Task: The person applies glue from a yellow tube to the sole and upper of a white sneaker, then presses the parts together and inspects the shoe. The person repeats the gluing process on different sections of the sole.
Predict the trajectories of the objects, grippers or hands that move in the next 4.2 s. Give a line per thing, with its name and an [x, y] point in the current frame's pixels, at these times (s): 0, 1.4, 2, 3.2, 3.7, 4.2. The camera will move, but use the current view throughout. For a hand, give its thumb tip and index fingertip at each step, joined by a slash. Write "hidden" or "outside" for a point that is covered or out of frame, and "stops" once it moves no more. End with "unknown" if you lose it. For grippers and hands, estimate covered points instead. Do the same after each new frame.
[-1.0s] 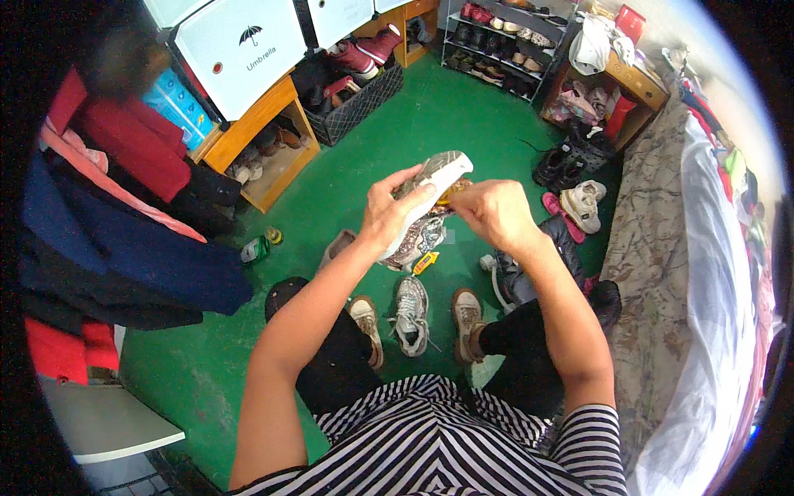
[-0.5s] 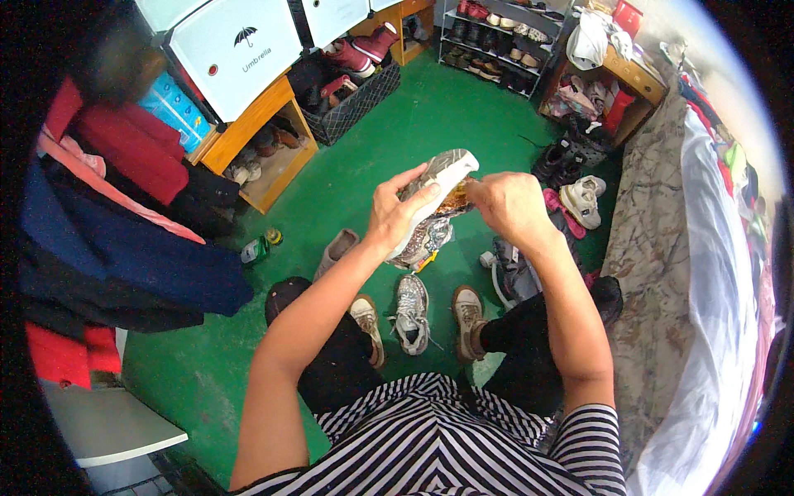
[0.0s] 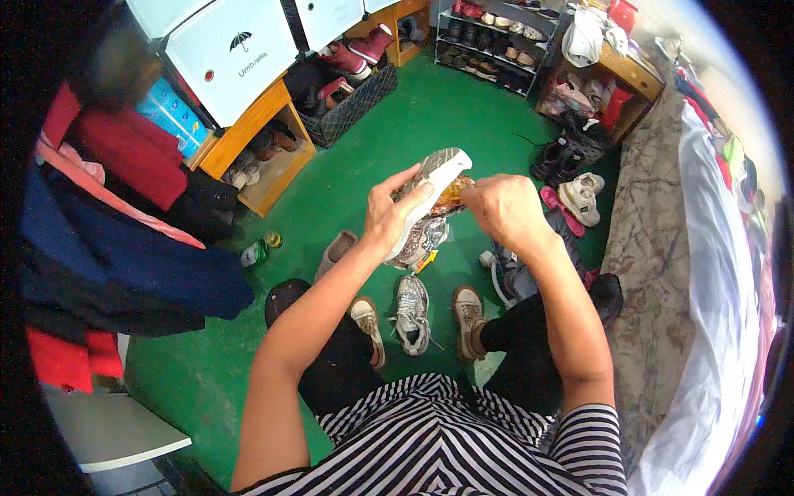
white sneaker with pink patch and loose sole: [422, 211] [410, 203] [414, 209] [435, 202] [370, 229] [365, 246]
yellow glue tube: [458, 191] [464, 169] hidden [481, 186] [510, 143] [498, 136]
left hand: [429, 187]/[421, 170] [390, 160]/[391, 157] [397, 167]/[402, 167] [411, 181]/[412, 161] [349, 179]/[355, 185] [368, 224]/[331, 225]
right hand: [477, 202]/[478, 201] [482, 184]/[472, 168] [438, 210]/[423, 187] [486, 184]/[492, 202] [515, 143]/[506, 153] [502, 150]/[509, 141]

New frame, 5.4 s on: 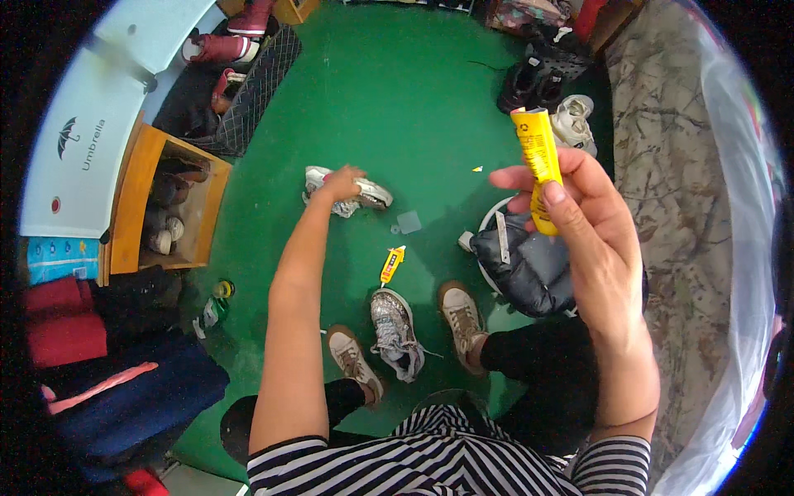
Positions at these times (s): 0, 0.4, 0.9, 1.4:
white sneaker with pink patch and loose sole: [347, 191] [333, 200] stops
yellow glue tube: [540, 167] [495, 177] [442, 178] [354, 241]
left hand: [357, 191]/[364, 177] [364, 190]/[361, 185] [451, 219]/[466, 208] [348, 250]/[341, 251]
right hand: [550, 179]/[526, 160] [499, 191]/[480, 169] [450, 192]/[446, 183] [454, 219]/[458, 169]

